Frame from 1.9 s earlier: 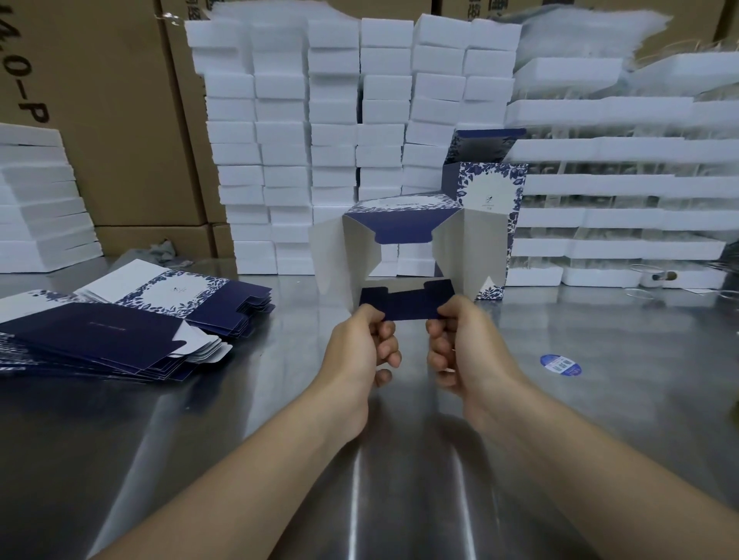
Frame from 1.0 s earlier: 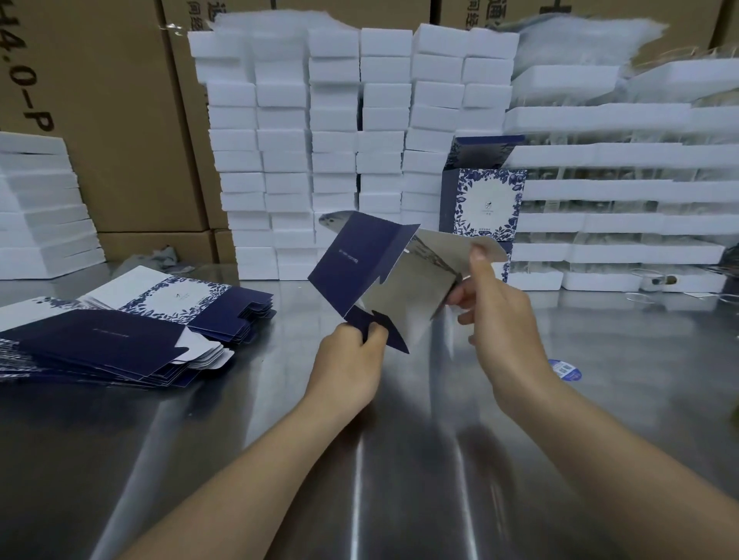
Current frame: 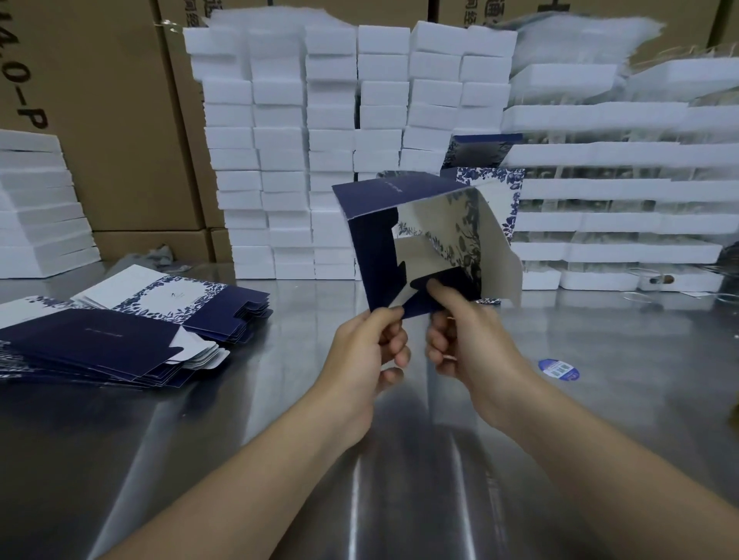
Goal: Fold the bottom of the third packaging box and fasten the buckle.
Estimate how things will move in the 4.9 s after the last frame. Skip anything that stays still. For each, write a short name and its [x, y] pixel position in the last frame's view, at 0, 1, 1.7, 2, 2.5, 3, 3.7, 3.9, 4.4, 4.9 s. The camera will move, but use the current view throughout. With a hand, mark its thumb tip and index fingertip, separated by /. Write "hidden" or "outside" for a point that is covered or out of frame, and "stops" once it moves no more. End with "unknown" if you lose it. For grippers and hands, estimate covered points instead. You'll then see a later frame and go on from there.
navy floral packaging box: [416, 245] [413, 245] [419, 290] [434, 309] [368, 305] [367, 253] [370, 242] [376, 239] [400, 240] [403, 243]
left hand: [402, 314]/[395, 334] [401, 315]/[406, 328] [345, 300]/[372, 305] [378, 275]/[402, 303] [324, 285]/[338, 309] [355, 292]/[355, 299] [362, 295]/[368, 317] [365, 291]/[371, 319] [382, 296]/[384, 329] [365, 303]/[369, 335]
right hand: [422, 289]/[435, 330] [461, 295]/[466, 311] [470, 246]/[474, 261] [476, 239]/[476, 274] [384, 315]/[424, 241] [407, 301]/[406, 337] [414, 293]/[416, 323] [419, 305]/[421, 325] [411, 300]/[420, 325] [418, 294]/[424, 325]

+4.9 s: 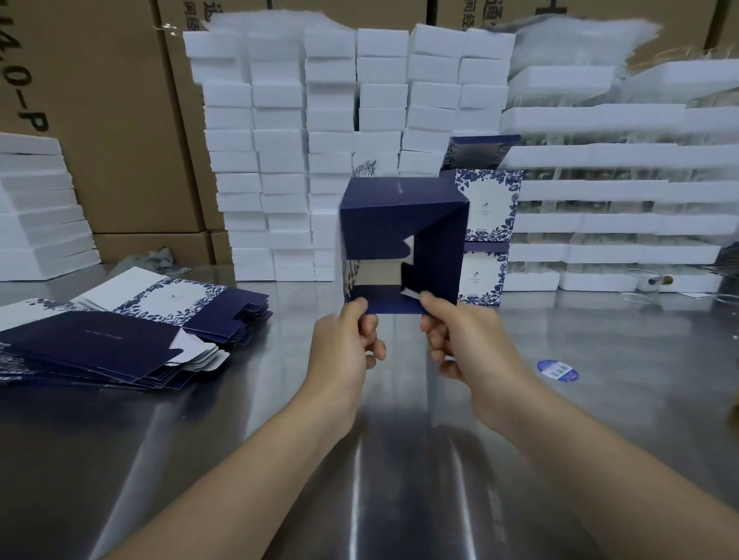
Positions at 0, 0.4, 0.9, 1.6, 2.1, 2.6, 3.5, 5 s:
navy floral packaging box: [402, 245] [383, 252] [408, 283] [391, 281] [389, 284] [403, 275] [411, 262] [398, 266]
left hand: [364, 304]/[368, 336] [378, 307]/[382, 341] [391, 332]/[352, 272] [393, 305]/[338, 246] [387, 302]/[330, 262] [385, 302]/[346, 273] [379, 317]/[387, 343] [386, 322]/[380, 352]
right hand: [417, 295]/[423, 326] [407, 299]/[411, 321] [455, 284]/[458, 255] [435, 353]/[427, 261] [408, 299]/[397, 348] [416, 304]/[410, 336] [400, 318]/[406, 344] [432, 303]/[428, 338]

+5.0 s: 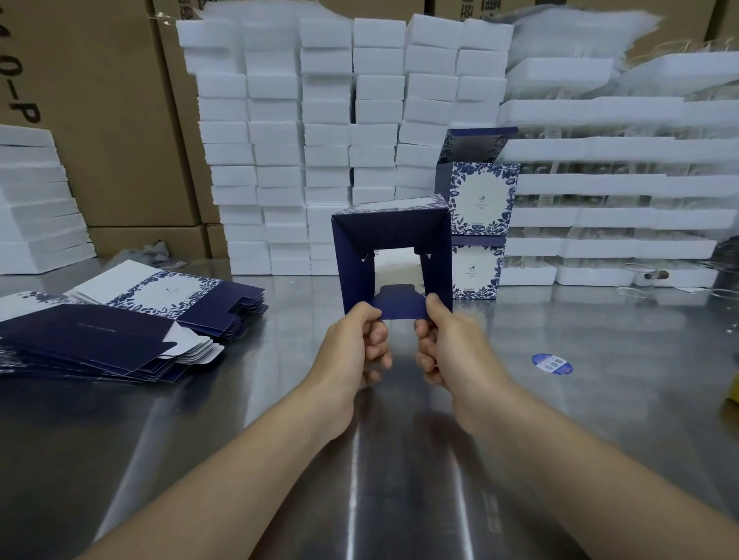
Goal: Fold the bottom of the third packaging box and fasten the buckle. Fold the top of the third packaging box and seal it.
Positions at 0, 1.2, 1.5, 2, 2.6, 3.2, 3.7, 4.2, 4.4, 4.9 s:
navy floral packaging box: [393, 259] [396, 298] [395, 318] [398, 322] [393, 321] [390, 308] [392, 303] [398, 303] [402, 303] [390, 289]
left hand: [381, 315]/[374, 345] [361, 290]/[355, 294] [385, 296]/[355, 304] [364, 301]/[358, 308] [376, 289]/[364, 307] [394, 318]/[369, 278] [379, 320]/[364, 284] [389, 318]/[359, 275] [372, 267]/[367, 268] [367, 264]/[345, 244]
right hand: [427, 296]/[422, 332] [424, 314]/[424, 304] [413, 300]/[424, 296] [425, 307]/[430, 310] [416, 293]/[424, 310] [403, 320]/[422, 285] [401, 321]/[428, 276] [407, 321]/[421, 285] [444, 270]/[415, 301] [412, 321]/[425, 273]

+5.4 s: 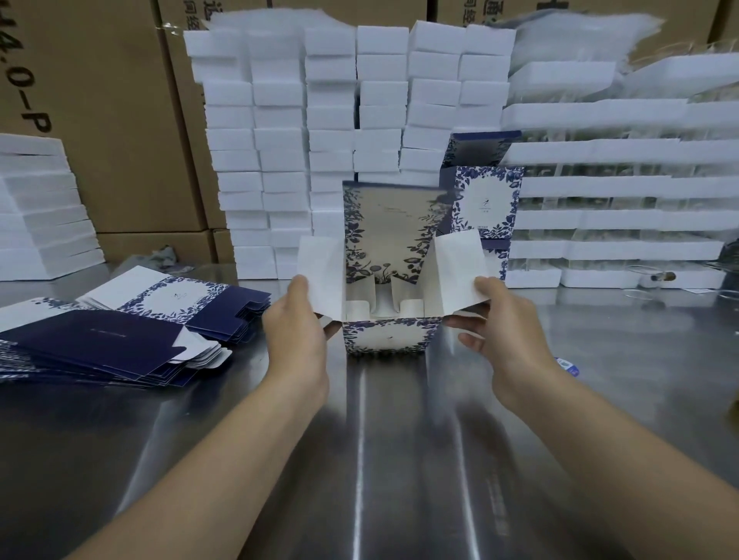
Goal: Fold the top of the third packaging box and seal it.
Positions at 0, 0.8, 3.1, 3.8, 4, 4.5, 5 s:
navy floral packaging box: [391, 298] [469, 294] [393, 269] [390, 253] [372, 256] [363, 258] [385, 298]
left hand: [303, 283]/[322, 292] [376, 278]/[368, 333] [369, 301]/[383, 316] [366, 296]/[366, 324] [366, 303]/[365, 328] [365, 302]/[368, 332] [353, 319]/[361, 331]
right hand: [478, 287]/[460, 290] [430, 317]/[430, 325] [392, 310]/[386, 349] [412, 309]/[412, 334] [399, 311]/[404, 337] [394, 307]/[401, 320] [427, 263]/[423, 262]

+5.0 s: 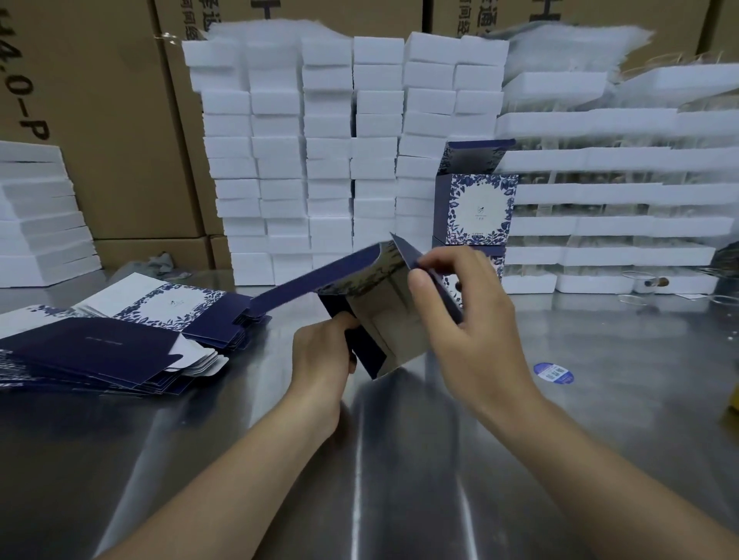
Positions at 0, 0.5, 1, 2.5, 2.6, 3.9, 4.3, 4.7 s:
navy floral packaging box: [381, 306] [386, 312] [391, 314] [406, 287] [408, 285] [377, 287] [418, 285] [413, 323]
left hand: [349, 326]/[357, 338] [356, 288]/[343, 304] [365, 259]/[370, 278] [387, 322]/[419, 359] [389, 326]/[416, 369] [354, 290]/[367, 303] [366, 275]/[382, 264] [374, 299]/[371, 258]
right hand: [421, 272]/[418, 270] [415, 292]/[410, 265] [403, 286]/[410, 254] [405, 333]/[414, 364] [402, 335]/[411, 365] [440, 330]/[449, 262] [439, 292]/[450, 259] [439, 286]/[461, 234]

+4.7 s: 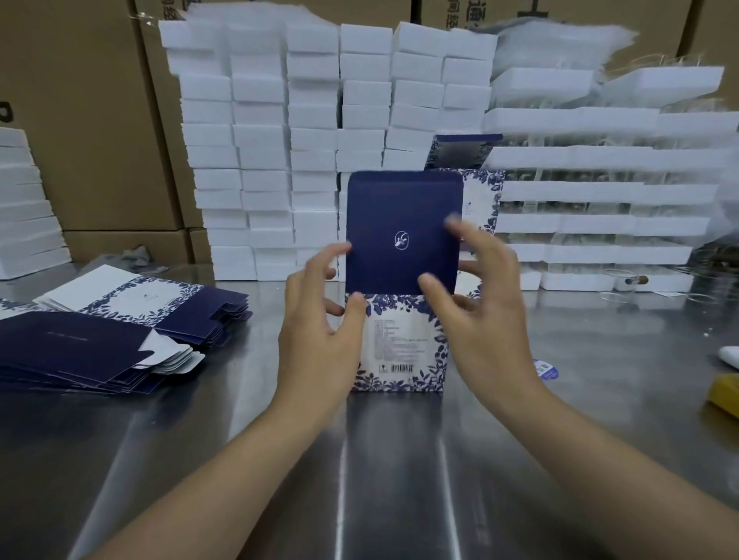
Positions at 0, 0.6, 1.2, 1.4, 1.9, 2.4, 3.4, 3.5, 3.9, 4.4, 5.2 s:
navy floral packaging box: [398, 318] [389, 305] [387, 334] [385, 336] [383, 335] [384, 331] [386, 320] stops
left hand: [359, 292]/[355, 249] [379, 311]/[348, 250] [386, 301]/[392, 288] [386, 299]/[389, 295] [377, 302]/[377, 291] [359, 302]/[359, 284] [357, 330]/[364, 280] [370, 323]/[366, 285] [382, 313]/[385, 304] [385, 318]/[385, 303] [377, 313]/[376, 308]
right hand: [426, 279]/[448, 226] [408, 324]/[424, 255] [401, 309]/[400, 293] [403, 303]/[398, 298] [406, 302]/[400, 296] [418, 303]/[412, 289] [416, 335]/[406, 284] [406, 326]/[404, 288] [401, 316]/[398, 305] [403, 318]/[396, 303] [410, 314]/[411, 315]

